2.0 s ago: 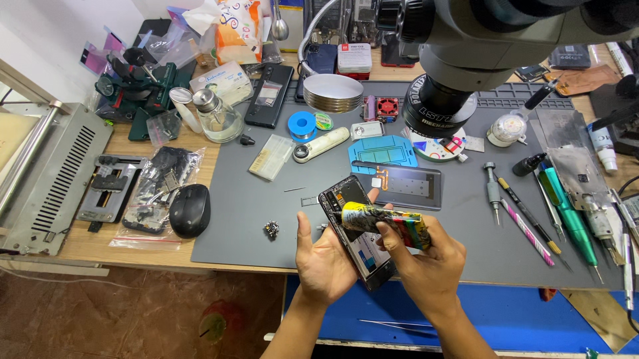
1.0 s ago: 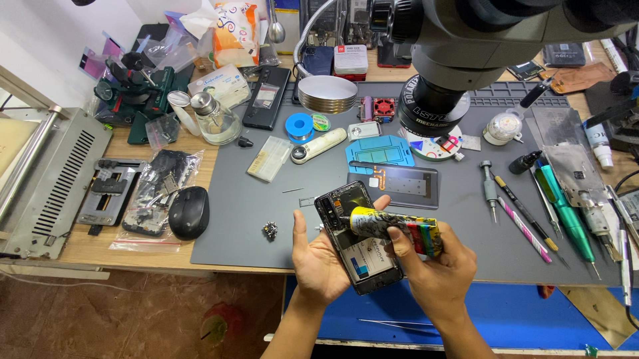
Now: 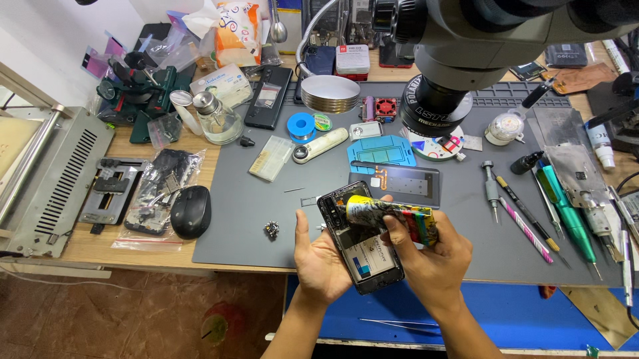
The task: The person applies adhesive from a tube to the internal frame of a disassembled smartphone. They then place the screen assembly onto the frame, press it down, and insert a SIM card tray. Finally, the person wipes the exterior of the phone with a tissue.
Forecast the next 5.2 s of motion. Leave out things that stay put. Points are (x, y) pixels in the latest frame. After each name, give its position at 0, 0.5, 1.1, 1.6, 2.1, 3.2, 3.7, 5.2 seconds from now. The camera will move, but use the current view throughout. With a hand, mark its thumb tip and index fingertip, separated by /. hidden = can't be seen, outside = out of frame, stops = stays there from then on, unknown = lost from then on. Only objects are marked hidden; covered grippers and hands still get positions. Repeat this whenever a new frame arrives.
smartphone body: (360, 237) (361, 238) (361, 235) (379, 230) (399, 245) stops
yellow adhesive tube: (390, 217) (390, 213) (464, 200) (501, 241) (482, 219) (527, 228) (580, 241) (415, 279)
small white tube cap: (321, 227) (321, 227) (321, 227) (321, 227) (321, 227) (321, 227) (321, 227) (364, 245)
left hand: (300, 207)/(373, 196) (299, 212)/(366, 206) (300, 209)/(369, 190) (380, 244)/(390, 202) (400, 260)/(416, 254) (330, 239)/(340, 225) (330, 201)/(335, 204) (367, 249)/(373, 244)
right hand: (390, 222)/(404, 220) (391, 218)/(404, 215) (494, 211)/(462, 197) (498, 236)/(470, 254) (507, 221)/(464, 197) (559, 242)/(534, 226) (589, 262)/(598, 243) (386, 295)/(415, 256)

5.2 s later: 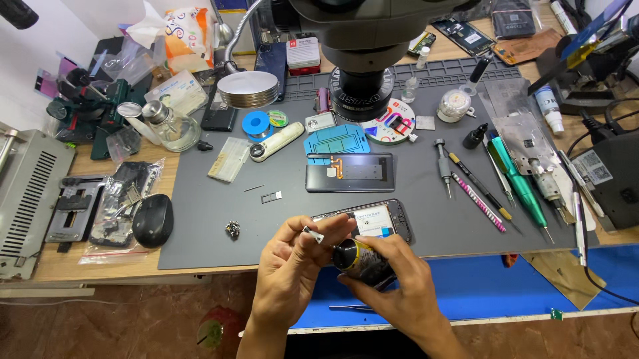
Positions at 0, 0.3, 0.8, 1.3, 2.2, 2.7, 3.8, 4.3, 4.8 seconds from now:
yellow adhesive tube: (365, 262) (363, 263) (361, 265) (372, 263) (464, 200) stops
phone back cover, dark red outside: (349, 173) (349, 173) (349, 173) (349, 173) (352, 175) (340, 197) (361, 297) (364, 317) (364, 304)
small white tube cap: (313, 234) (312, 236) (310, 237) (335, 240) (399, 189) (432, 163) stops
left hand: (306, 237)/(316, 232) (302, 241)/(313, 233) (299, 243)/(311, 237) (325, 258)/(338, 233) (282, 209)/(286, 223) (278, 229)/(280, 228) (359, 337)/(332, 266) (352, 344)/(332, 273) (334, 324)/(324, 268)
right hand: (342, 280)/(364, 240) (341, 277)/(359, 241) (339, 279)/(357, 243) (353, 296)/(366, 247) (365, 189)/(355, 153) (375, 200)/(343, 181) (350, 275)/(356, 276) (364, 290)/(374, 299) (351, 280)/(356, 281)

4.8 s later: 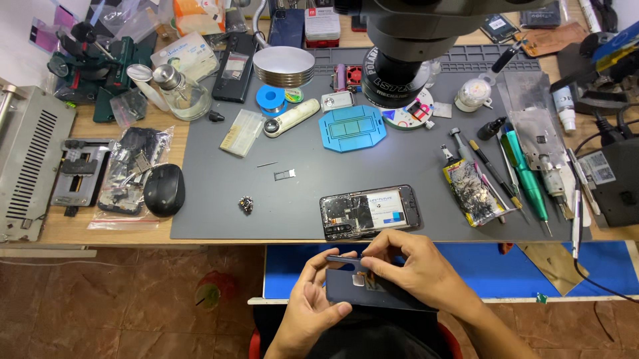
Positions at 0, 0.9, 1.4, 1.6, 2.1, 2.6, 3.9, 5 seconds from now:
phone back cover, dark red outside: (378, 285) (373, 263) (377, 265) (376, 258) (374, 254) (375, 254) (379, 249) (378, 245)
left hand: (351, 302)/(339, 250) (350, 296)/(336, 242) (354, 296)/(338, 245) (355, 285)/(340, 243) (352, 275)/(341, 243) (352, 274)/(342, 244) (351, 270)/(342, 245) (350, 270)/(343, 245)
right hand: (364, 261)/(369, 263) (360, 245)/(367, 244) (364, 239)/(360, 240) (361, 235)/(362, 238) (352, 225)/(362, 230) (357, 228)/(361, 229) stops

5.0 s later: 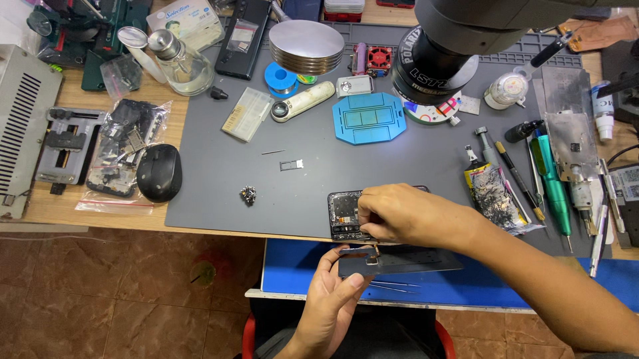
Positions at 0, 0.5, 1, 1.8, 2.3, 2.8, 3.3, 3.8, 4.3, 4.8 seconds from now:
phone back cover, dark red outside: (396, 260) (395, 260) (395, 261) (395, 260) (389, 258) (383, 247) (385, 211) (386, 210) (383, 211) (378, 191)
left hand: (358, 275)/(350, 245) (358, 276)/(351, 246) (358, 276)/(351, 246) (360, 275)/(351, 246) (350, 269)/(345, 246) (339, 249)/(359, 246) (316, 266)/(311, 253) (349, 244)/(345, 208) (354, 241)/(349, 194) (353, 213)/(359, 173)
right hand: (370, 228)/(375, 227) (366, 230)/(373, 229) (371, 232)/(374, 231) (369, 230)/(375, 230) (419, 279)/(410, 246) (431, 265)/(410, 248) (407, 243)/(404, 188) (405, 242)/(400, 186) (409, 240)/(406, 182) (396, 215)/(397, 176)

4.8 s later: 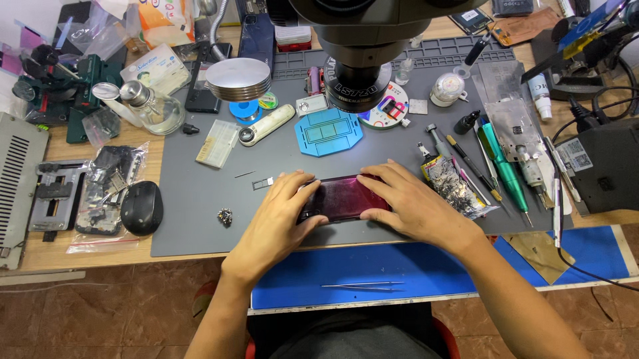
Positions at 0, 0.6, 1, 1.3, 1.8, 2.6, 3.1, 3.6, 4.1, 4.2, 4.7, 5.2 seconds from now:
smartphone body: (347, 199) (347, 199) (347, 199) (347, 199) (347, 199) (347, 199) (347, 199) (337, 204) (332, 214) (331, 218) (344, 205) (343, 204)
phone back cover, dark red outside: (347, 197) (348, 197) (348, 196) (352, 196) (339, 197) (339, 197) (339, 197) (346, 198) (343, 207) (342, 213) (351, 205) (351, 202)
small white SIM card: (271, 181) (271, 181) (271, 181) (271, 181) (271, 181) (271, 181) (271, 181) (271, 181) (271, 181) (271, 181) (270, 184) (262, 230)
left hand: (322, 221)/(320, 183) (350, 217)/(343, 179) (356, 213)/(351, 175) (353, 216)/(352, 177) (316, 222)/(310, 185) (308, 217)/(302, 213) (298, 226)/(297, 214) (237, 212)/(235, 196) (252, 200)/(249, 187) (259, 195)/(256, 184) (263, 192)/(257, 187) (267, 184)/(274, 180)
right hand: (361, 216)/(357, 181) (362, 213)/(362, 182) (369, 224)/(370, 188) (355, 220)/(372, 180) (361, 201)/(368, 171) (361, 203)/(366, 171) (364, 205)/(366, 172) (355, 213)/(358, 173) (352, 217)/(360, 199) (354, 218)/(358, 204) (365, 206)/(368, 203) (362, 210)/(366, 203)

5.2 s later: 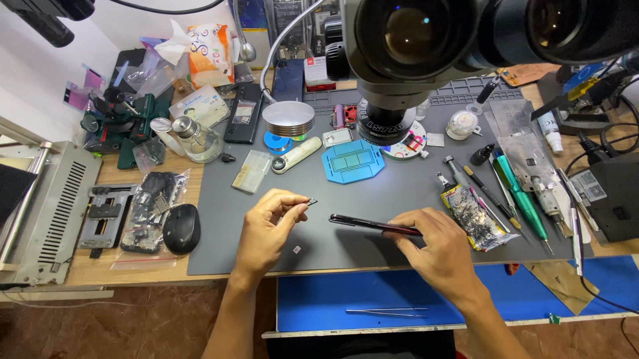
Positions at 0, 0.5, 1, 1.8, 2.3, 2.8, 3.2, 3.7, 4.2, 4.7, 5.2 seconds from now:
smartphone body: (376, 225) (352, 224) (225, 242) (252, 258) (297, 246) (337, 233) (337, 235) stops
phone back cover, dark red outside: (376, 226) (352, 224) (225, 242) (251, 258) (297, 246) (337, 233) stops
SIM card tray: (309, 203) (311, 208) (312, 212) (310, 217) (358, 204) (386, 203) (374, 204) (361, 211) (370, 211) (360, 211) (359, 219)
small white SIM card: (297, 249) hidden hidden hidden hidden hidden hidden hidden (375, 210) (378, 210) (362, 221)
left hand: (302, 206)/(309, 204) (324, 224)/(313, 186) (219, 232)/(216, 214) (246, 244)/(242, 224) (308, 239)/(301, 219) (351, 235)/(350, 202) (355, 239)/(338, 198) (351, 209)/(351, 204) (343, 207)/(342, 206) (343, 209)/(341, 208) (347, 213)/(342, 210)
right hand: (390, 233)/(394, 226) (364, 232)/(373, 229) (294, 250)/(298, 245) (313, 217)/(319, 214) (367, 206)/(363, 199) (394, 204)/(388, 199) (384, 205)/(380, 197) (373, 204)/(369, 200) (382, 198)/(372, 193) (374, 208)/(375, 186) (363, 215)/(366, 208)

